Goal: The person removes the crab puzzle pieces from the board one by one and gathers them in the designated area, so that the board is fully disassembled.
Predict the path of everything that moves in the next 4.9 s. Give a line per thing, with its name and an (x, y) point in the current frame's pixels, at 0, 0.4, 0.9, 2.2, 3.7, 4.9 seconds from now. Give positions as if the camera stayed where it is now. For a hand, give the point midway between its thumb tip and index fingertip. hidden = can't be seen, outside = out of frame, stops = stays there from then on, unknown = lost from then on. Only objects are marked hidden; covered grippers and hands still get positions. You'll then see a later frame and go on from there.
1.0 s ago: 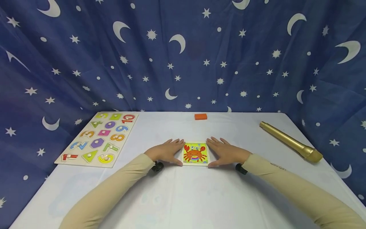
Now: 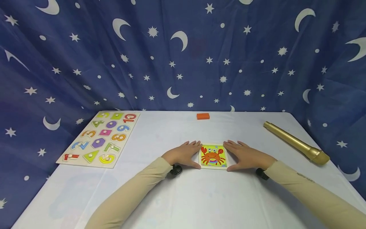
left hand: (201, 156) (201, 153) (203, 141) (206, 145) (205, 149) (204, 149)

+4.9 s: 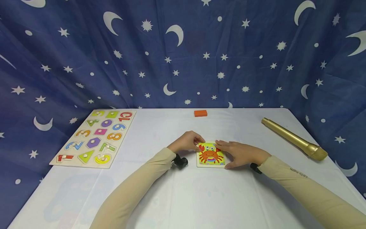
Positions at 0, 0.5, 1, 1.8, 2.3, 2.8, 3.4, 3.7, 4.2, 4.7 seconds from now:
red crab claw puzzle piece: (202, 147) (202, 147) (202, 148) (202, 147) (202, 146) (191, 138) (160, 123) (158, 124) stops
left hand: (202, 147) (202, 147) (201, 147) (201, 147) (201, 146) (190, 137) (160, 122) (156, 123) stops

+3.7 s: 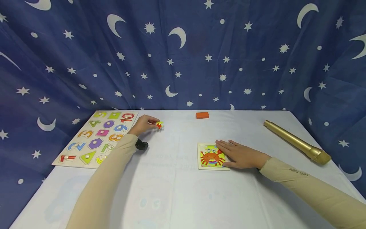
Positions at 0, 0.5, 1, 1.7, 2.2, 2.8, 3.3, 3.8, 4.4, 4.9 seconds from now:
left hand: (158, 124) (158, 126) (157, 126) (161, 122) (197, 142) (208, 149) stops

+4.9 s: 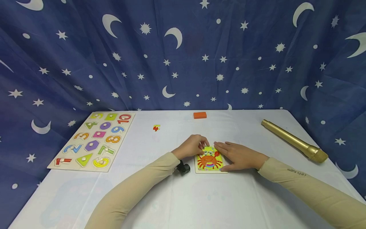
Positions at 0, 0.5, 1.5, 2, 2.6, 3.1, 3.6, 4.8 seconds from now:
yellow crab eyes puzzle piece: (209, 151) (209, 150) (176, 121) (166, 125) stops
left hand: (206, 151) (206, 150) (174, 122) (164, 124) (160, 126) (158, 127) (162, 124) (214, 153)

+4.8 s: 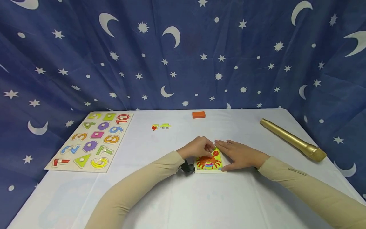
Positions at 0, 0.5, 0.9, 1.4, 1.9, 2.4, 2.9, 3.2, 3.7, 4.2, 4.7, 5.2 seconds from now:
red crab claw puzzle piece: (216, 152) (216, 152) (216, 152) (216, 151) (216, 152) (216, 152) (216, 151) (216, 151) (215, 148) (196, 132) (172, 117) (175, 124)
left hand: (213, 153) (212, 155) (212, 155) (212, 155) (213, 154) (213, 151) (213, 150) (213, 151) (213, 147) (194, 131) (171, 118) (173, 124)

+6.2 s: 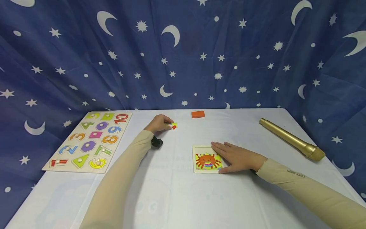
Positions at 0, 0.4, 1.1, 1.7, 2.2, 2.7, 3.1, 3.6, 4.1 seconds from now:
left hand: (172, 126) (167, 119) (182, 138) (198, 155) (200, 158) (200, 159) (201, 159) (202, 159) (199, 158)

